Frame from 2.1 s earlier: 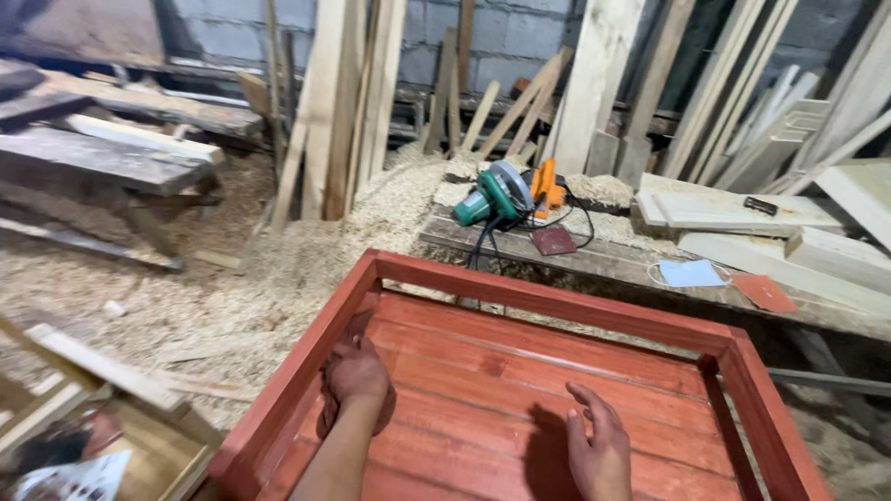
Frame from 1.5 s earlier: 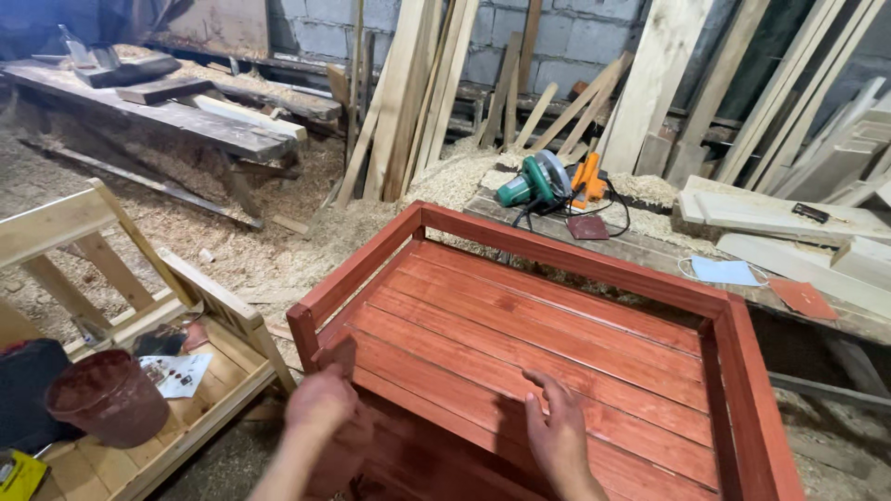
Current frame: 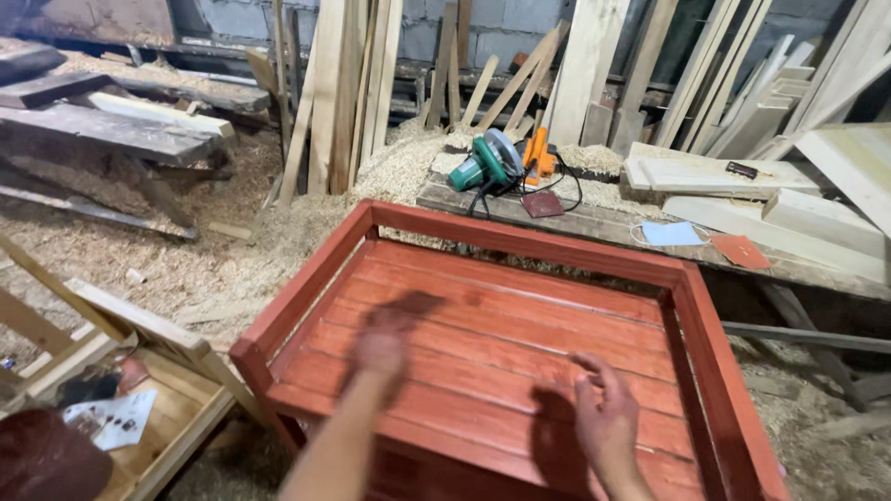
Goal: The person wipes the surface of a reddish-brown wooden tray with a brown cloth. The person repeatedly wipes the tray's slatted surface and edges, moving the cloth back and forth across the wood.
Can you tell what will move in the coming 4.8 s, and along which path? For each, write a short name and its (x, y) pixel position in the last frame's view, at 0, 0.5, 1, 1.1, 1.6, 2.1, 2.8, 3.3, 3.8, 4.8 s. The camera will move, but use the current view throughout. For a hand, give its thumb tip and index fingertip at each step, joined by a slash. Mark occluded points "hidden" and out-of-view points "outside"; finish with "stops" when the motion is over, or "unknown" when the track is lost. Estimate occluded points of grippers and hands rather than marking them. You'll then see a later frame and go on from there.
brown cloth: (401, 317) (495, 355) (614, 357) (547, 314) (384, 304) (623, 345) (373, 290) (385, 195) (454, 254) (397, 227)
left hand: (414, 321)/(421, 304) (535, 358)/(533, 335) (608, 374)/(620, 357) (540, 316)/(532, 300) (429, 275)/(417, 262) (681, 346)/(681, 333) (382, 250)/(377, 237) (395, 212)/(395, 190) (494, 226)/(495, 224) (408, 212)/(408, 207)
right hand: (581, 375)/(579, 355) (602, 373)/(599, 355) (667, 392)/(668, 373) (637, 392)/(636, 372) (619, 383)/(616, 365) (668, 407)/(669, 387) (576, 342)/(573, 329) (555, 305)/(558, 288) (619, 321)/(623, 304) (618, 324)/(620, 311)

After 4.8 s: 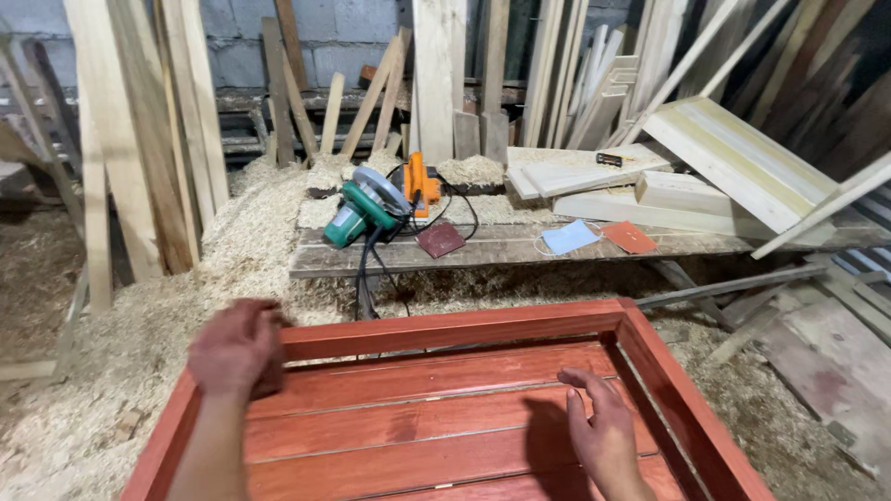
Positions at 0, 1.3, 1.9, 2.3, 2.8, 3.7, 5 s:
brown cloth: (263, 341) (568, 311) (468, 329) (607, 368) (589, 312) (589, 335) outside
left hand: (273, 316)/(272, 307) (614, 306)/(616, 284) (455, 311)/(434, 302) (578, 323)/(564, 331) (560, 297)/(546, 286) (566, 297)/(550, 278) outside
right hand: (572, 390)/(568, 371) (659, 394)/(662, 372) (651, 387)/(656, 367) (651, 388)/(655, 371) (648, 387)/(651, 371) (683, 454)/(685, 423) (815, 442)/(774, 416)

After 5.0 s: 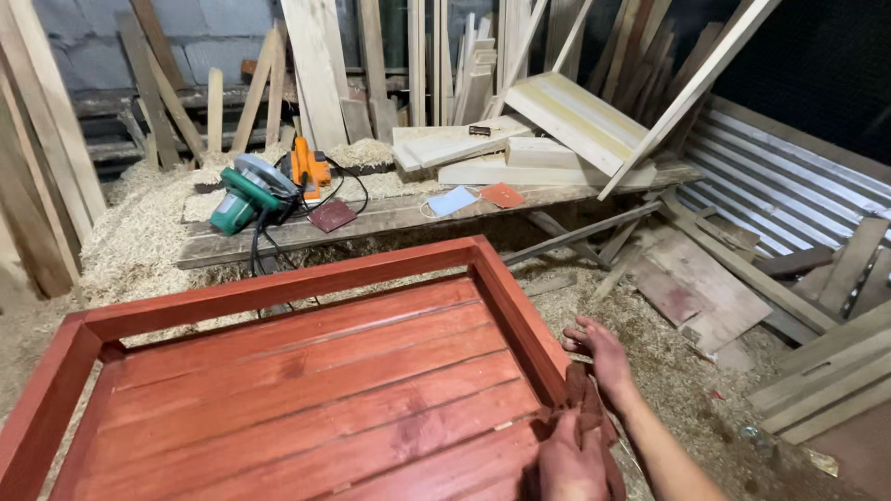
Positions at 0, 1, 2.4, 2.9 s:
brown cloth: (585, 417) (491, 295) (87, 336) (88, 315)
left hand: (593, 419)/(585, 401) (513, 291)/(514, 282) (108, 284)/(114, 304) (96, 312)/(97, 304)
right hand: (588, 311)/(570, 303) (600, 317)/(576, 316) (368, 306)/(370, 298) (319, 328)/(321, 317)

